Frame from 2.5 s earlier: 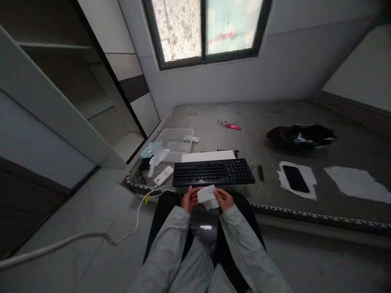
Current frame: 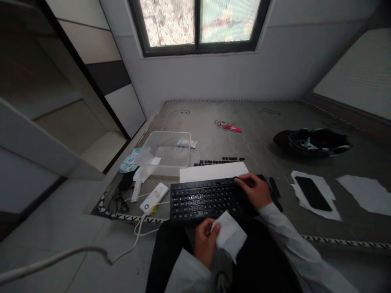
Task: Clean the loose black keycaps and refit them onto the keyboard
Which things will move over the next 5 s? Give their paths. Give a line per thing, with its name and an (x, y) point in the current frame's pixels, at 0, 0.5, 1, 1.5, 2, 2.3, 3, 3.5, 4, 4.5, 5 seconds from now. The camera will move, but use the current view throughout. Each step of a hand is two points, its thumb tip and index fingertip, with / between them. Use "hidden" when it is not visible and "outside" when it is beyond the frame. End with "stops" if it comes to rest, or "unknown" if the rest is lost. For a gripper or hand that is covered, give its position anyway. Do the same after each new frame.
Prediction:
white cleaning wipe: (230, 234) (224, 245) (226, 252) (226, 240) (228, 245) (228, 249) (227, 250) (224, 251) (231, 254) (232, 252) (226, 247)
black keycap: (235, 179) (226, 238) (232, 253) (231, 244) (233, 244) (233, 244) (232, 246) (231, 252) (234, 249) stops
left hand: (219, 224)/(221, 229) (217, 246)/(223, 236) (229, 254)/(224, 238) (227, 246)/(224, 233) (232, 250)/(226, 237) (227, 247)/(225, 235) (228, 248)/(224, 235) (225, 248)/(220, 240) (233, 257)/(229, 248) (235, 256)/(231, 243) (228, 248)/(224, 239)
right hand: (237, 183)/(239, 182) (228, 244)/(229, 241) (234, 260)/(226, 252) (236, 251)/(227, 234) (236, 243)/(226, 233) (236, 248)/(227, 237) (233, 249)/(226, 235) (231, 258)/(226, 246) (235, 252)/(230, 248) (235, 248)/(231, 245) (234, 251)/(228, 240)

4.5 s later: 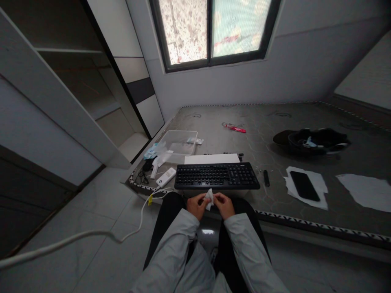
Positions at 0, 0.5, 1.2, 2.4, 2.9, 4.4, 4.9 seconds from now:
white cleaning wipe: (209, 199) (207, 199) (205, 194) (188, 194) stops
black keycap: (213, 198) (211, 198) (209, 195) (191, 193) (202, 172) stops
left hand: (210, 199)/(210, 195) (208, 197)/(207, 196) (206, 194)/(206, 193) (188, 193)/(190, 195) stops
right hand: (212, 197)/(211, 199) (210, 198)/(209, 195) (211, 199)/(209, 195) (190, 198)/(193, 194) (201, 172)/(204, 170) stops

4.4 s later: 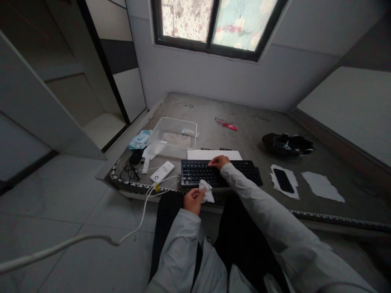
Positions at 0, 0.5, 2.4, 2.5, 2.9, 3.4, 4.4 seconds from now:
white cleaning wipe: (206, 191) (206, 193) hidden (215, 184) (213, 182) (218, 192) (220, 192)
black keycap: hidden hidden hidden hidden (225, 146) (222, 190) (226, 194)
right hand: (208, 165)/(210, 164) (208, 166)/(211, 166) (222, 149)/(222, 147) (221, 147)/(222, 146) (226, 146)/(227, 146) (224, 192)/(220, 189) (230, 194)/(224, 192)

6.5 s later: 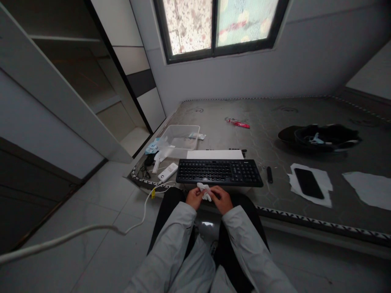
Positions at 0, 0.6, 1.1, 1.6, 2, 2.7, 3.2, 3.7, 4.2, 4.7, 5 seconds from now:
right hand: (210, 192)/(207, 191) (209, 192)/(208, 191) (207, 195)/(206, 189) (211, 190)/(210, 189) (211, 190)/(209, 190) (210, 190)/(208, 188) (211, 191)/(210, 190) (210, 191)/(212, 181) (212, 189)/(209, 188) stops

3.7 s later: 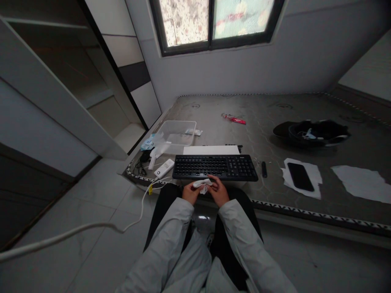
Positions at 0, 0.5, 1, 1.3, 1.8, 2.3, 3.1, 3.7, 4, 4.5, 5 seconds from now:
white cleaning wipe: (203, 186) (201, 185) (200, 185) (202, 185) (201, 185) (202, 184) (196, 184) stops
black keycap: (208, 185) (206, 184) (205, 185) (205, 185) (207, 186) (210, 180) (204, 161) stops
left hand: (204, 186)/(202, 182) (204, 186)/(203, 181) (202, 184)/(202, 182) (203, 186)/(202, 182) (203, 185)/(202, 183) (201, 183)/(199, 181) (195, 183)/(195, 180) stops
right hand: (207, 186)/(208, 176) (209, 184)/(205, 183) (206, 188)/(205, 184) (206, 188)/(205, 184) (206, 189)/(206, 186) (211, 183)/(212, 179) (204, 161)/(206, 161) stops

